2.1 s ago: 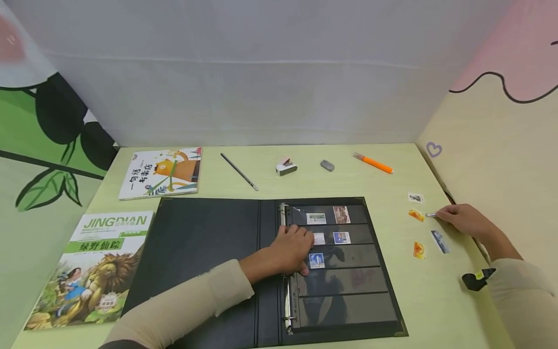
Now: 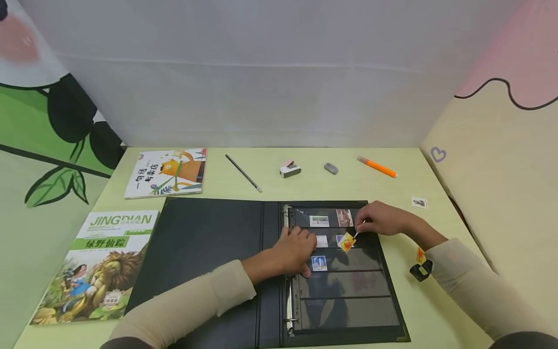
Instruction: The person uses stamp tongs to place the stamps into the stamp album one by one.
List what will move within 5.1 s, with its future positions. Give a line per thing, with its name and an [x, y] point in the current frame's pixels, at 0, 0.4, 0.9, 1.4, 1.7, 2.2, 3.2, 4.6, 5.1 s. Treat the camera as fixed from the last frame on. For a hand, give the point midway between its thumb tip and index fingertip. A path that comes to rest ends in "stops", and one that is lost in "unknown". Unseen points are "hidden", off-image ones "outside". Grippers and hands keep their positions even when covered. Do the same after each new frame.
metal stamp tongs: [357, 233] [346, 242] [353, 240] [347, 247] [353, 238] [398, 211] [429, 199] [336, 260] [331, 260]
orange and yellow stamp: [347, 242] [340, 253] [348, 253] [346, 260] stops
white stamp with dark drawing: [419, 203] [419, 203] [419, 203] [419, 203] [419, 203] [420, 199] [420, 193] [325, 269] [323, 280]
left hand: [305, 262] [305, 261] [305, 262] [305, 261] [305, 261] [306, 266] [303, 285] stops
right hand: [349, 229] [338, 237] [343, 235] [338, 242] [344, 234] [394, 210] [423, 201] [327, 257] [323, 257]

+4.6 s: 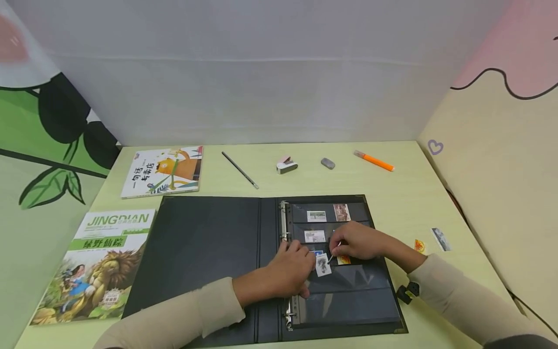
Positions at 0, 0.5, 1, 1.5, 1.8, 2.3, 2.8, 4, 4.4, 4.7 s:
metal stamp tongs: [333, 255] [329, 255] [325, 262] [325, 268] [336, 251] [397, 231] [432, 239] [374, 227] [345, 245] [350, 263]
white stamp with dark drawing: [323, 265] [320, 275] [319, 279] stops
yellow stamp with red design: [419, 246] [419, 246] [419, 246] [419, 246] [419, 246] [419, 246] [419, 246] [366, 240] [340, 259] [347, 280]
right hand: [324, 253] [320, 252] [316, 260] [316, 263] [330, 247] [391, 230] [426, 237] [368, 225] [337, 243] [340, 259]

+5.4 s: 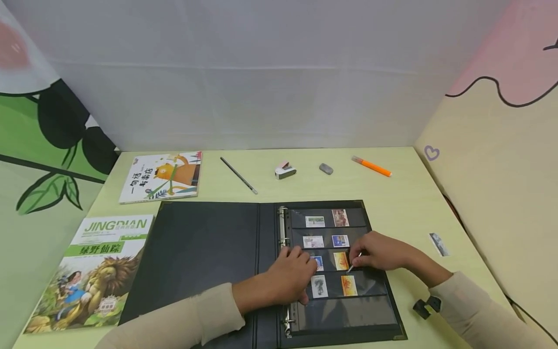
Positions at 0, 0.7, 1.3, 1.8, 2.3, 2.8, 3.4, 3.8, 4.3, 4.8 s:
metal stamp tongs: [351, 267] [416, 233] [448, 241] [447, 241] [439, 236] [385, 234] [336, 272] [337, 297] [341, 302] [363, 239]
wide blue-gray landscape stamp: [439, 244] [439, 244] [439, 244] [439, 245] [432, 245] [381, 243] [336, 285] [338, 312] [342, 317] [342, 318]
left hand: [302, 287] [305, 314] [304, 317] [307, 314] stops
right hand: [344, 262] [412, 232] [442, 240] [442, 241] [433, 236] [381, 232] [331, 270] [330, 293] [334, 297] [359, 241]

